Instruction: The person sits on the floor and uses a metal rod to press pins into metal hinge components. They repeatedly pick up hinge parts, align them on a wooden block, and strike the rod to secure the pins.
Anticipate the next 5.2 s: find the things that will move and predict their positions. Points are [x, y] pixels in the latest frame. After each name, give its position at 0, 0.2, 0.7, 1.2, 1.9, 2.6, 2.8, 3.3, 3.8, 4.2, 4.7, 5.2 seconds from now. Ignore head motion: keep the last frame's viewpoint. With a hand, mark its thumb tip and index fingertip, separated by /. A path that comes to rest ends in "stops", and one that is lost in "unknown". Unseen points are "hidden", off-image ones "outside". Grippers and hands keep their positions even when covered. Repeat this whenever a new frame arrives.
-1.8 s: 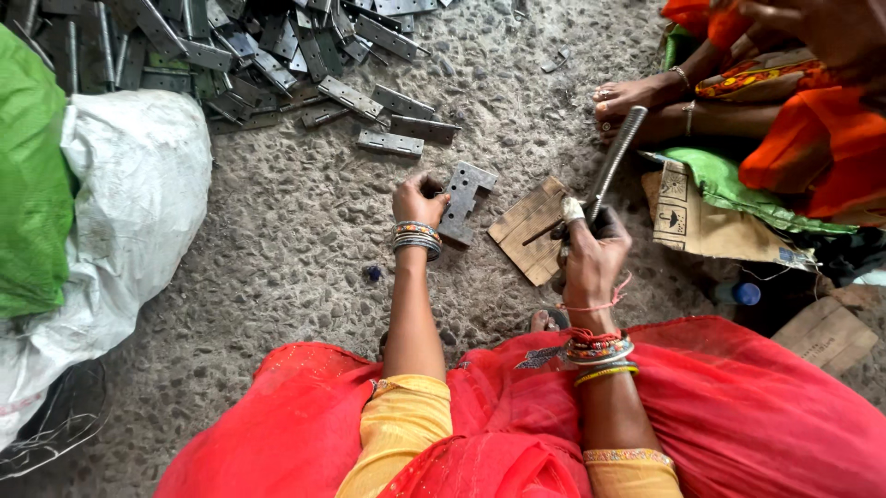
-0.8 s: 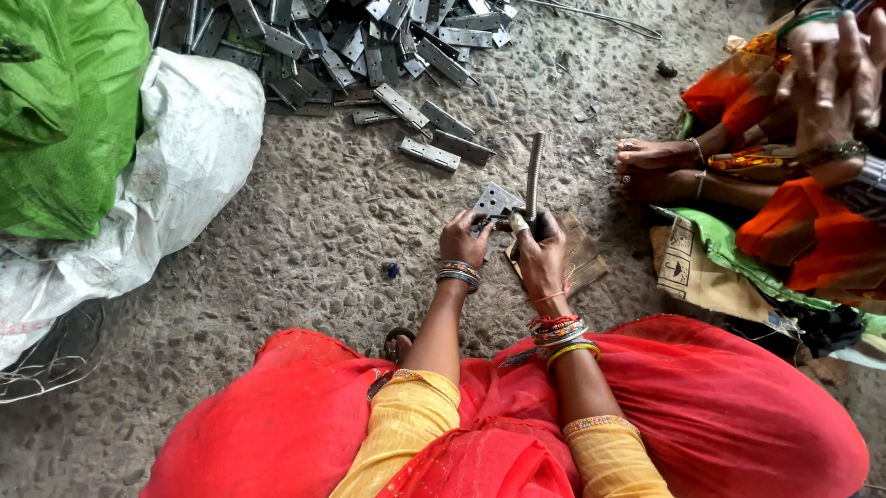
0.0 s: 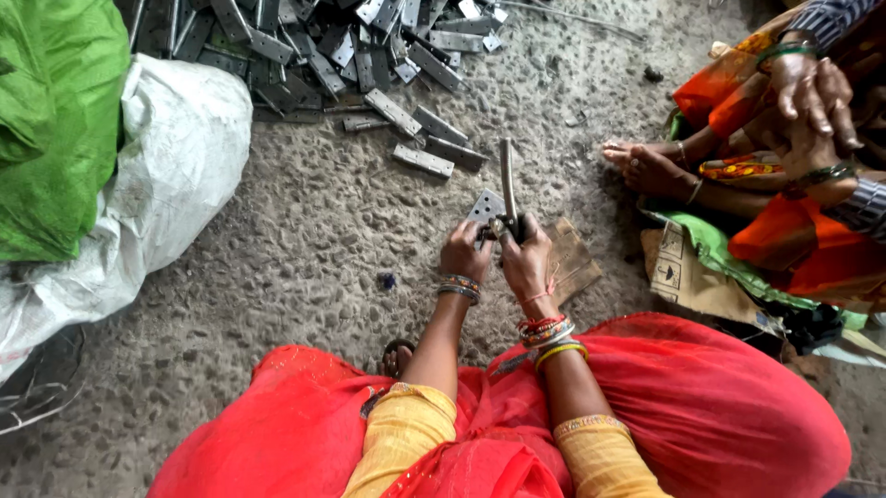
thick metal rod: [508, 184] [507, 192] [509, 188] [516, 187] [515, 194] [507, 202] [521, 188] [506, 212] [533, 195] [530, 196] [514, 211] [533, 200]
left hand: [489, 242]/[482, 229] [485, 246]/[483, 230] [495, 234]/[491, 226] [491, 231]/[491, 223] stops
right hand: [505, 233]/[512, 239] [506, 238]/[509, 233] [506, 233]/[516, 236] [523, 240]/[535, 204] [530, 248]/[537, 213] [522, 252]/[529, 219] [533, 249]/[542, 214] [519, 266]/[516, 235] [543, 252]/[551, 218] [536, 249]/[537, 224] [528, 257]/[526, 226] [528, 238]/[539, 215]

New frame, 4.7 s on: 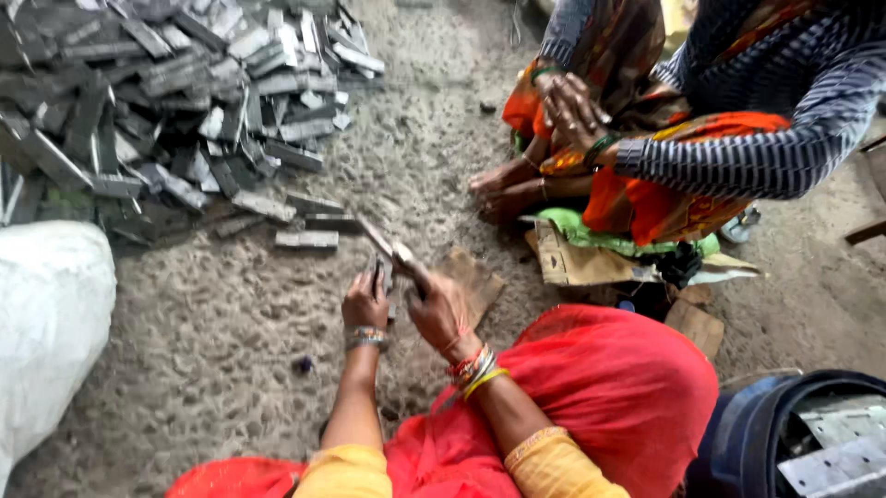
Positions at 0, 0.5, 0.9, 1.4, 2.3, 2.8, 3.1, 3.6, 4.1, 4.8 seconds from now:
thick metal rod: [383, 246] [401, 232] [386, 226] [391, 234] [397, 236] [388, 250] [387, 244] [395, 230] [422, 225] [407, 234]
steel hinge: [374, 284] [380, 275] [382, 273] [382, 281] [385, 277] [387, 270] stops
thin metal punch pin: [378, 270] [387, 261] [385, 263] [392, 268] [394, 261] [395, 258] [392, 260] [393, 252] [400, 254] [391, 258]
left hand: [380, 271]/[376, 271] [385, 267]/[378, 261] [391, 273]/[386, 272] [396, 282]/[363, 261] [394, 271]/[394, 271] [391, 269]/[386, 259] stops
right hand: [411, 282]/[399, 256] [409, 266]/[412, 242] [400, 265]/[406, 263] [403, 269]/[409, 266] [403, 264]/[408, 252] [414, 279]/[408, 252] [413, 278]/[409, 255] [426, 274]/[421, 248] [423, 263]/[428, 254] [414, 263]/[419, 245]

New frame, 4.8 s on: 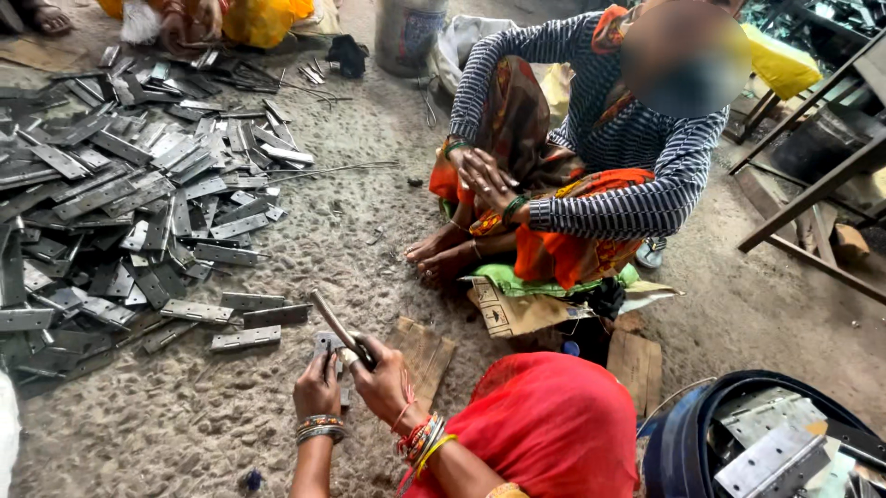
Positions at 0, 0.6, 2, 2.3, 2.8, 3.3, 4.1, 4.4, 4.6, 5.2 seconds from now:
thick metal rod: [338, 326] [333, 331] [314, 335] [314, 353] [316, 339] [313, 353] [352, 319] [341, 338] [321, 345] [348, 315]
steel hinge: [328, 365] [320, 370] [310, 378] [316, 383] [313, 380] [311, 379] [309, 384] [310, 390] [310, 387] [311, 372]
thin metal punch pin: [328, 351] [321, 356] [317, 363] [324, 360] [322, 360] [321, 360] [262, 354] [252, 365] [262, 367] [271, 369]
left hand: [331, 359]/[328, 354] [327, 359]/[324, 356] [317, 371]/[313, 366] [322, 369]/[314, 363] [321, 372]/[314, 366] [318, 371]/[312, 363] [290, 366]/[296, 370] [281, 374]/[279, 380] [283, 384]/[283, 389] [284, 384]/[289, 384]
right hand: [348, 353]/[350, 334] [348, 359]/[350, 342] [350, 382]/[340, 347] [346, 380]/[332, 349] [337, 375]/[333, 345] [337, 373]/[328, 342] [346, 358]/[349, 358] [331, 380]/[341, 373] [325, 381]/[334, 371] [341, 355]/[346, 349]

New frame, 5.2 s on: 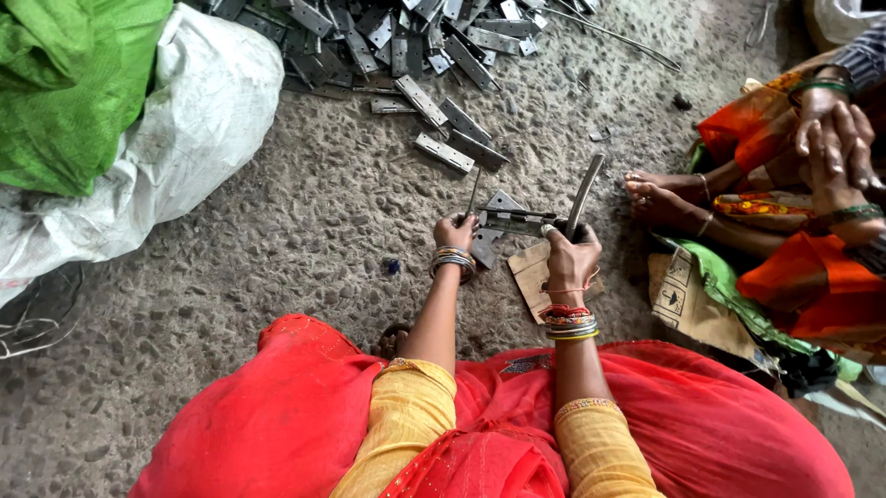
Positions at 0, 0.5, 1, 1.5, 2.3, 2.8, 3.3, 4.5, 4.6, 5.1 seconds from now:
thick metal rod: [583, 196] [598, 201] [617, 216] [626, 226] [592, 219] [584, 203] [587, 203] [606, 183] stops
steel hinge: [518, 223] [524, 222] [538, 232] [543, 234] [537, 240] [539, 231] [538, 232] [563, 221] [568, 221] [560, 222]
thin metal punch pin: [472, 194] [471, 181] [477, 188] [476, 183] [477, 186] [479, 163] [502, 178] [488, 186] [492, 203] hidden
left hand: [474, 213]/[476, 215] [482, 199]/[481, 207] [495, 199]/[494, 208] [495, 202]/[499, 203] [479, 212]/[485, 208] [483, 184]/[491, 192] [507, 193]/[508, 184] [504, 202]/[493, 204] [510, 218]/[485, 194] [548, 235]/[556, 230]
right hand: [549, 227]/[556, 225] [566, 236]/[570, 232] [572, 245]/[580, 241] [583, 247]/[589, 244] [557, 243]/[564, 242] [556, 231]/[563, 236] [547, 239]/[550, 239] [585, 219]/[590, 218] [591, 222]/[594, 219] [595, 233]/[599, 228]

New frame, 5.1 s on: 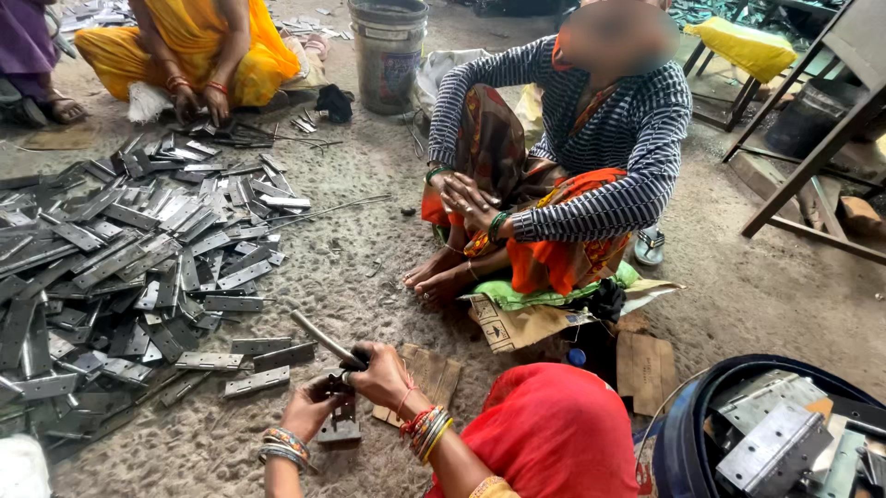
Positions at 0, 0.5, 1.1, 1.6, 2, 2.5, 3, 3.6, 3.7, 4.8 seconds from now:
thick metal rod: [325, 340] [335, 361] [320, 363] [300, 391] [283, 436] [292, 433] [289, 430] [303, 405] [303, 441] [349, 451]
steel hinge: [332, 385] [328, 403] [330, 415] [267, 419] [235, 428] [241, 418] [251, 407] [271, 407] [264, 402] [280, 386]
left hand: [344, 395]/[349, 385] [318, 378]/[314, 378] [252, 389]/[293, 371] [196, 421]/[216, 412] [171, 438]/[233, 431] [178, 422]/[245, 413] [204, 403]/[258, 413] [223, 391]/[268, 408] [219, 392]/[264, 411] [236, 371]/[270, 392]
right hand: [348, 376]/[350, 369] [337, 390]/[341, 391] [325, 407]/[329, 397] [323, 409]/[323, 393] [315, 442]/[302, 423] [332, 439]/[316, 422] [344, 443]/[318, 428] [350, 434]/[325, 412] [352, 450]/[333, 431] [403, 457]/[408, 449]

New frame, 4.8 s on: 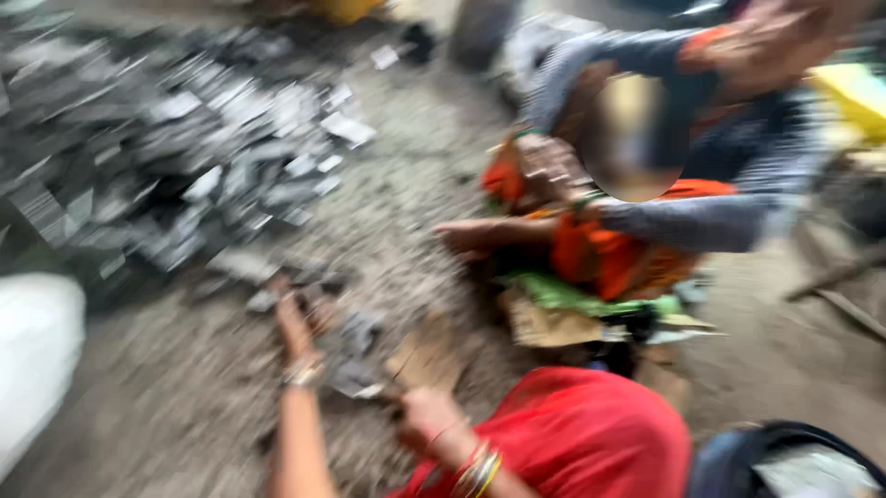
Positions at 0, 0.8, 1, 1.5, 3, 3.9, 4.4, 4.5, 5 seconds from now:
thick metal rod: [367, 391] [351, 347] [347, 364] [423, 308] [424, 303] [432, 343] [440, 341] [416, 335] [424, 333]
steel hinge: [314, 307] [311, 311] [305, 312] [339, 294] [366, 325] [370, 317] [379, 311] [372, 314] [380, 309]
left hand: [278, 279]/[304, 309] [270, 275]/[305, 313] [266, 279]/[304, 316] [298, 265]/[329, 304] [343, 325]/[334, 328] [341, 312]/[325, 312] [348, 309]/[335, 305] [347, 307]/[337, 309] [347, 297]/[336, 306]
right hand: [418, 415]/[424, 408] [390, 386]/[375, 358] [390, 395]/[370, 362] [400, 343]/[402, 340] [412, 326]/[409, 326] [394, 343]/[396, 332] [398, 330]/[401, 319] [390, 342]/[384, 333] [394, 335]/[396, 329]

